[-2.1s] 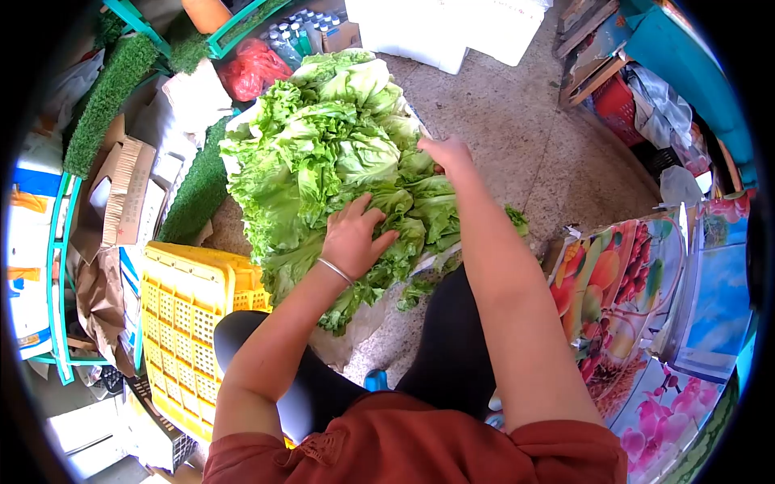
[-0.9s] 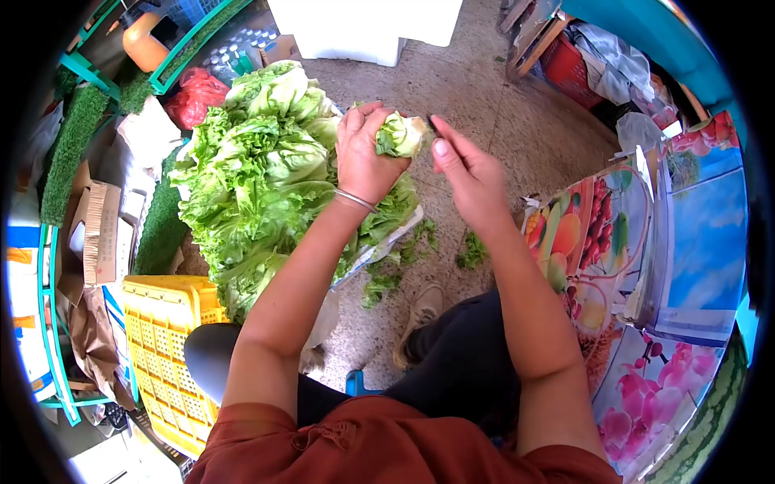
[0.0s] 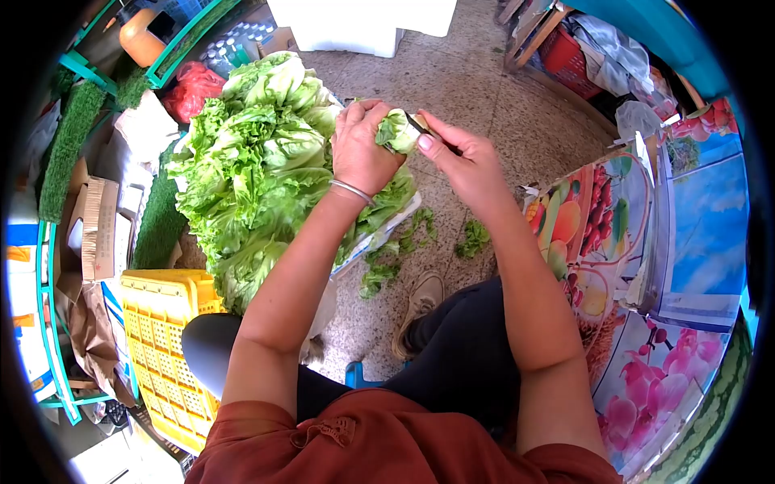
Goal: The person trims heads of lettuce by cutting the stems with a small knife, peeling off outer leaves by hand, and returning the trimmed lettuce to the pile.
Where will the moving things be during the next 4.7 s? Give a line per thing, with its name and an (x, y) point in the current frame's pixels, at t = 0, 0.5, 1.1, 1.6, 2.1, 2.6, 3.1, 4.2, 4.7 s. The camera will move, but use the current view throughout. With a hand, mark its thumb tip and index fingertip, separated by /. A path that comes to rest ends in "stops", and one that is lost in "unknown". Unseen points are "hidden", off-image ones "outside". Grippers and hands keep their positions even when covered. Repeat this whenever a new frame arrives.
small knife with green handle: (434, 136) (447, 116) (430, 134) (459, 140) (405, 150) (392, 154) (456, 154) (448, 170) (423, 135)
slender lettuce head: (396, 134) (400, 145) (388, 178) (366, 185) (371, 198) (368, 209) (363, 238) (375, 184) (375, 184)
left hand: (401, 148)/(395, 112) (411, 169)/(393, 118) (378, 188)/(401, 152) (359, 204)/(349, 163) (359, 182)/(340, 164) (362, 208)/(351, 176) (348, 227)/(365, 189) (359, 115)/(347, 113) (321, 150)/(315, 127)
right hand: (422, 141)/(423, 116) (441, 121)/(430, 114) (409, 150)/(409, 146) (438, 155)/(456, 141) (374, 164)/(380, 161) (376, 187)/(385, 180) (440, 174)/(453, 167) (437, 192)/(453, 158) (413, 145)/(412, 139)

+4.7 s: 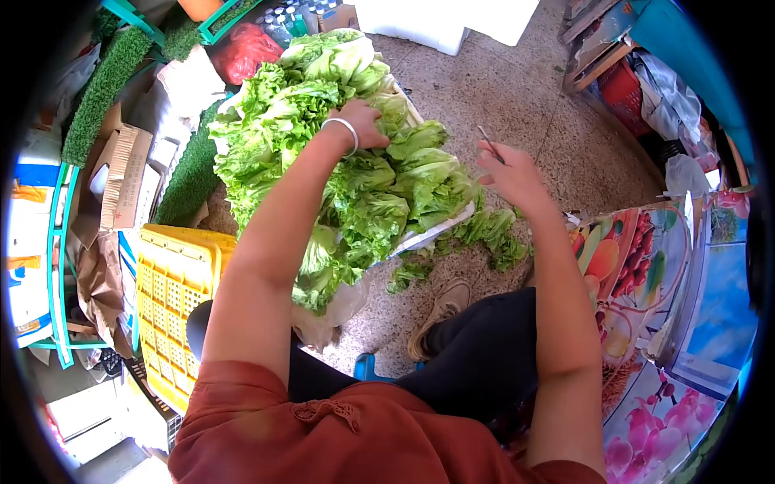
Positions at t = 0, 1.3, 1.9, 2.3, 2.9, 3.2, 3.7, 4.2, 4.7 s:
small knife with green handle: (493, 148) hidden (407, 149) (432, 201) (452, 190) (528, 149) (493, 196) (478, 209) (488, 203)
broad leafy lettuce head: (369, 127) (228, 152) (352, 183) (391, 197) (396, 198) (397, 210) (403, 252) (417, 267) (415, 277)
left hand: (382, 139)/(379, 114) (183, 146)/(217, 118) (365, 200)/(356, 108) (389, 212)/(406, 132) (398, 222)/(412, 146) (399, 236)/(419, 164) (398, 234)/(425, 181) (437, 248)/(454, 228) (443, 255)/(458, 237)
right hand: (483, 156)/(480, 148) (406, 134)/(433, 125) (394, 161)/(395, 117) (416, 215)/(429, 150) (432, 197)/(434, 154) (500, 156)/(508, 139) (472, 207)/(472, 195) (465, 229)/(462, 222) (486, 219)/(488, 210)

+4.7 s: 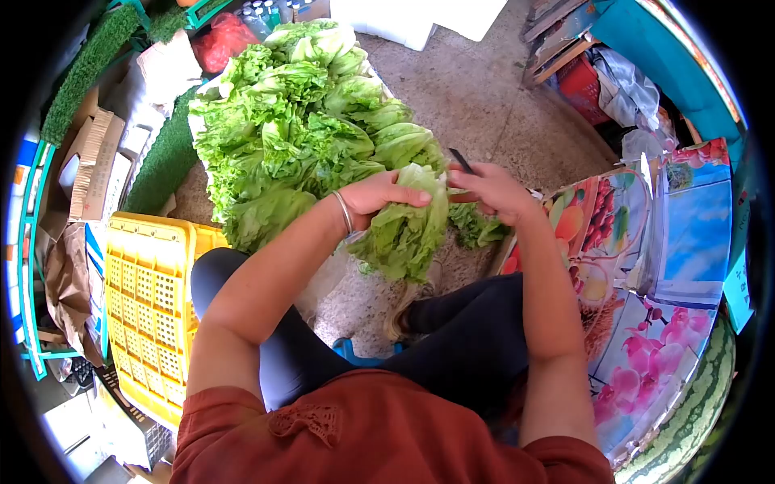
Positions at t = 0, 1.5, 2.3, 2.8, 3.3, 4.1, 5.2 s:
small knife with green handle: (464, 165) hidden (464, 100) (420, 127) (367, 164) (363, 164) (318, 147)
broad leafy lettuce head: (407, 221) (372, 113) (397, 91) (370, 117) stops
pale green lettuce head: hidden hidden hidden (361, 191) (348, 186) (345, 190) (328, 177)
left hand: (433, 198)/(442, 189) (380, 198)/(367, 131) (368, 212)/(357, 164) (361, 215)/(334, 179) (360, 216)/(334, 188) (359, 218)/(334, 191) (364, 222)/(350, 186)
right hand: (463, 177)/(463, 173) (396, 104)/(412, 112) (442, 81)/(444, 93) (403, 98)/(407, 103) (367, 164)/(372, 176) (358, 171)/(356, 161) (320, 158)/(333, 153)

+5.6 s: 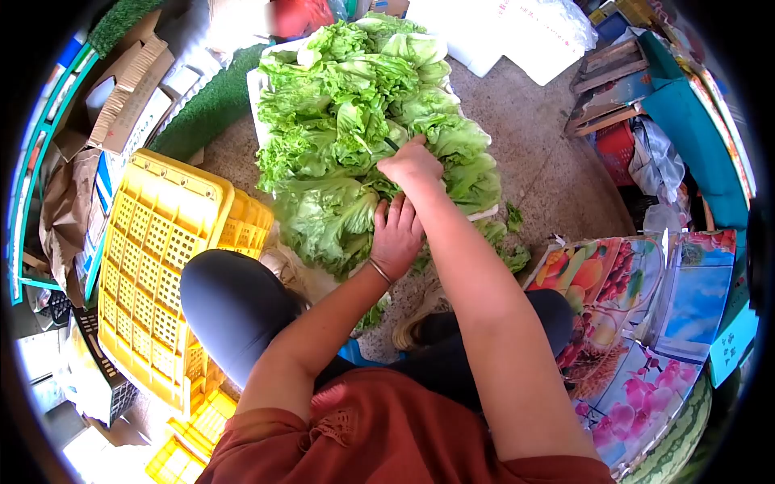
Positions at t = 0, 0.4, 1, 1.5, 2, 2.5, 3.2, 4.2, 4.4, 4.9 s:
small knife with green handle: (395, 148) (411, 153) (539, 157) (540, 204) (551, 207) (525, 188) (520, 199) hidden hidden (554, 121)
pale green lettuce head: (396, 175) (392, 170) (477, 139) (497, 199) (493, 191) (492, 186) (484, 192) (434, 133) (412, 96) (401, 44)
large ruffled lettuce head: hidden hidden hidden hidden hidden hidden hidden (426, 107) (436, 105) (513, 82)
left hand: (421, 228)/(419, 200) (422, 242)/(426, 205) (434, 214)/(421, 167) (481, 238)/(485, 175) (491, 207)/(478, 173) (488, 204)/(490, 166) (476, 210)/(475, 175) (436, 148)/(413, 132) (405, 91)/(399, 97) (391, 39)/(380, 41)
right hand: (383, 163)/(420, 147) (398, 174)/(419, 153) (509, 155)/(520, 144) (518, 214)/(524, 194) (541, 205)/(551, 203) (531, 199)/(527, 176) (526, 195)/(508, 183) (449, 89)/(453, 97) (446, 97)/(455, 104) (545, 97)/(551, 108)

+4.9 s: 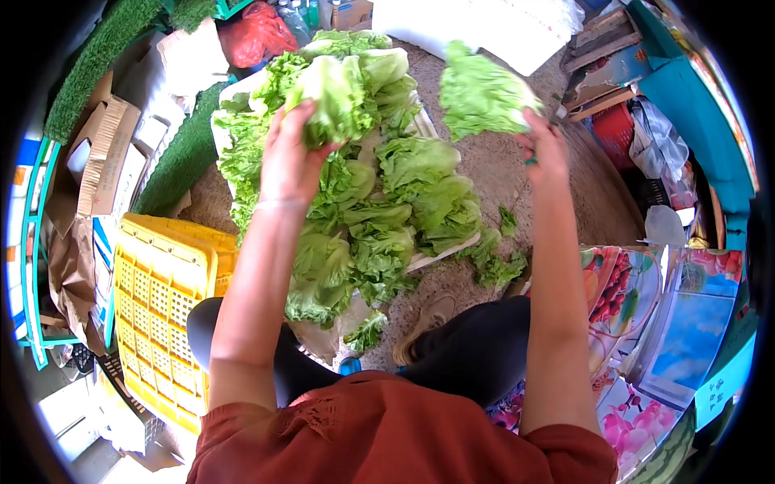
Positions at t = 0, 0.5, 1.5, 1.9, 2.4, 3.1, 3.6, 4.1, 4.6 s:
small knife with green handle: (535, 139) (603, 201) (552, 197) (564, 209) (561, 214) (589, 214) (551, 204) (492, 194) (488, 187)
pale green lettuce head: (329, 99) (406, 127) stops
large ruffled lettuce head: (484, 97) (545, 164) (521, 190) (528, 196) (528, 203) (449, 177) (440, 189) (446, 232) (446, 232)
left hand: (316, 99)/(313, 92) (411, 141)/(413, 128) (512, 214)/(535, 159) (519, 219)/(541, 166) (532, 230)/(536, 175) (427, 117)/(454, 114) (465, 203)/(464, 156) (375, 176)/(371, 156) (367, 202)/(369, 150)
right hand: (523, 113)/(533, 121) (581, 186)/(586, 192) (549, 204)/(548, 180) (567, 206)/(552, 190) (567, 206)/(547, 193) (570, 197)/(571, 190) (534, 199)/(536, 190) (486, 207)/(479, 202) (480, 200)/(476, 195)

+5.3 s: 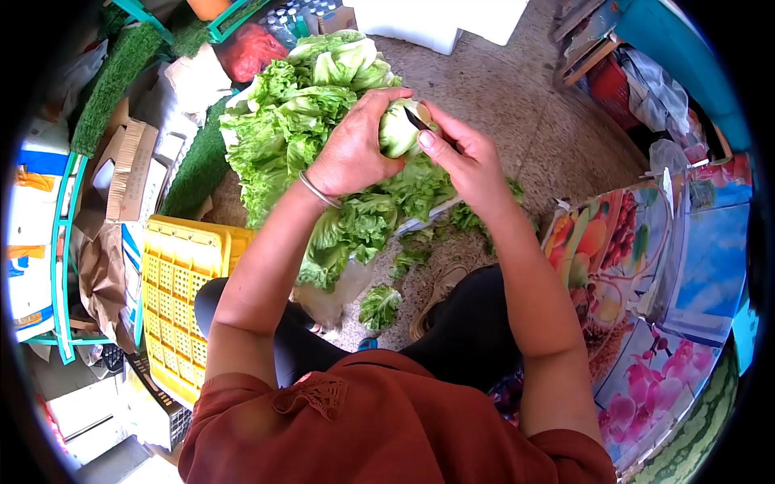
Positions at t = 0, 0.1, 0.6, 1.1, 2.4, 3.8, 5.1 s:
small knife with green handle: (421, 125) (428, 123) (445, 127) (470, 124) (457, 120) (434, 119) (388, 155)
round-based lettuce head: (402, 129) (407, 129) (424, 131) (429, 134) (407, 128) hidden (412, 133)
narrow long-leaved lettuce head: hidden hidden hidden hidden hidden (347, 110) (354, 196)
left hand: (399, 153)/(410, 92) (402, 153)/(418, 92) (424, 159)/(433, 101) (427, 160)/(436, 104) (421, 143)/(398, 98) (335, 118)/(325, 96) (339, 138)/(379, 176)
right hand: (421, 138)/(423, 109) (428, 135)/(429, 107) (445, 137)/(446, 108) (472, 130)/(465, 119) (448, 115)/(440, 111) (419, 119)/(426, 110) (384, 163)/(381, 130)

